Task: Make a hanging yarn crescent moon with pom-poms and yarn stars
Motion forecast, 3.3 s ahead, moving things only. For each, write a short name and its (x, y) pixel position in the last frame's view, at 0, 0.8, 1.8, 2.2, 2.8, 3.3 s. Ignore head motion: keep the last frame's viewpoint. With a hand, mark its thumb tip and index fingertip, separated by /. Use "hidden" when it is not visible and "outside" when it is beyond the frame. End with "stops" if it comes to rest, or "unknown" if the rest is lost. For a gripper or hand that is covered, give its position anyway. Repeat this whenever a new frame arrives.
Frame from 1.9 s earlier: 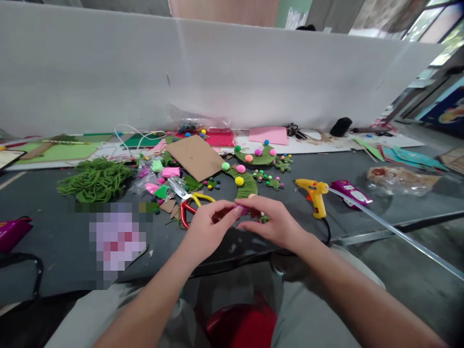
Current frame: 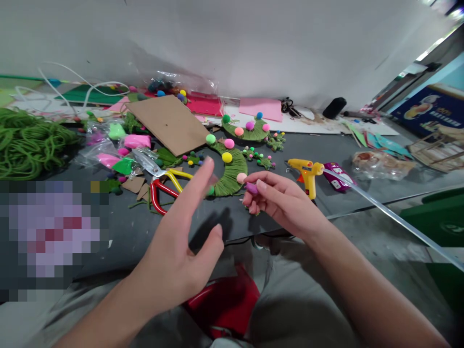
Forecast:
small purple clay lump: (252, 189) (250, 218) (260, 210) (253, 207) (237, 211) (250, 188)
left hand: (213, 221)/(221, 171) (240, 271)/(241, 265) unknown
right hand: (258, 182)/(246, 184) (241, 230)/(231, 219) (243, 219)/(249, 222) (238, 216)/(235, 216) (231, 222)/(230, 206) (261, 187)/(255, 186)

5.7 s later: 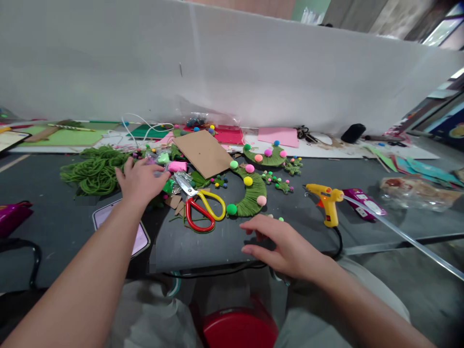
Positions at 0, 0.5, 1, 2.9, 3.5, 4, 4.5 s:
pink clay in clear wrapper: (177, 166) (177, 166) (177, 166) (177, 166) (177, 166) (177, 166) (180, 157)
left hand: (177, 174)/(166, 173) (167, 169)/(160, 169) (164, 171)/(158, 173) (176, 166)/(171, 168) unknown
right hand: (247, 253)/(241, 231) (249, 251)/(244, 233) (250, 251)/(244, 238) (277, 201)/(274, 202) (274, 204)/(272, 206) (273, 205)/(271, 207) (272, 207)/(268, 208)

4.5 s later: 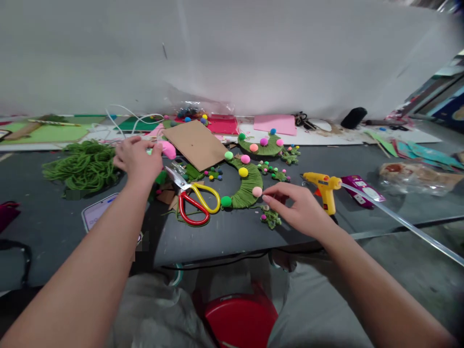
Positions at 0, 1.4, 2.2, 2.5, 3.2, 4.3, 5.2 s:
pink clay in clear wrapper: (167, 149) (233, 206) (244, 214) (242, 213) (238, 205) stops
left hand: (163, 144)/(160, 149) (236, 212)/(241, 197) (240, 220)/(252, 202) (238, 219)/(250, 204) (235, 211)/(241, 195) (231, 208)/(238, 192) (240, 211)/(243, 194)
right hand: (266, 198)/(263, 199) (257, 214)/(248, 207) (248, 217)/(246, 212) (249, 211)/(247, 211) (256, 200)/(255, 203) (259, 197)/(255, 201) (249, 209)/(241, 204)

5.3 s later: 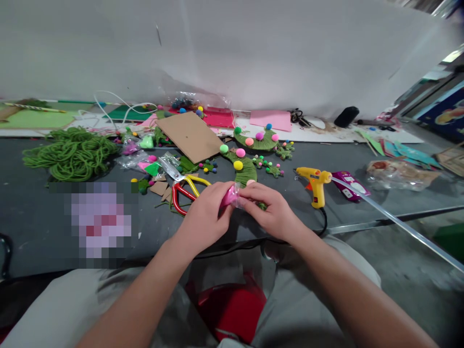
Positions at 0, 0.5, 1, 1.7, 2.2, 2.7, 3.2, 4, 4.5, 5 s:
pink clay in clear wrapper: (230, 197) (224, 191) (228, 193) (196, 179) (186, 180) stops
tiny pink clay ball: (253, 186) (256, 184) (258, 189) (272, 188) (264, 192) (260, 189) (266, 203) (264, 208) (262, 210) hidden
yellow hot glue gun: (315, 180) (315, 180) (315, 180) (315, 180) (315, 180) (315, 180) (315, 180) (308, 184) (316, 195) (310, 200)
left hand: (233, 203)/(238, 187) (226, 198)/(229, 181) (230, 200)/(235, 181) (201, 186)/(209, 167) (264, 200)/(269, 182) (260, 191)/(258, 195) (272, 206)/(268, 203) (280, 233)/(276, 236) (268, 214)/(267, 212) (269, 206)/(272, 203)
right hand: (241, 202)/(233, 197) (258, 184)/(251, 181) (258, 187)/(248, 186) (274, 183)/(268, 189) (267, 190)/(263, 188) (274, 190)/(271, 193) (319, 203)/(339, 215) (300, 193)/(305, 198) (306, 204)/(311, 209) (303, 211)/(310, 216)

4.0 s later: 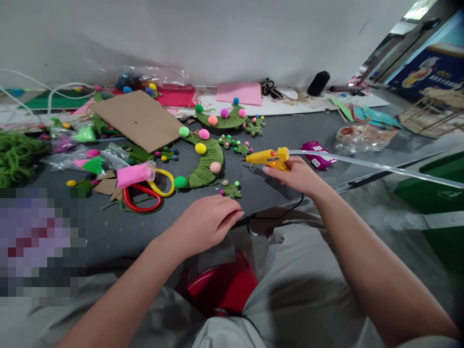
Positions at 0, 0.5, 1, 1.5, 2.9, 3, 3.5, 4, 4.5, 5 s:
yellow hot glue gun: (272, 159) (278, 169) (272, 175) (274, 174) (271, 171) stops
left hand: (240, 214)/(239, 217) (227, 197)/(229, 194) (228, 189)/(233, 185) (230, 190)/(235, 186) stops
right hand: (264, 169)/(273, 174) (269, 181)/(277, 184) (267, 187)/(276, 191) (268, 187)/(280, 192) (266, 183)/(281, 191) stops

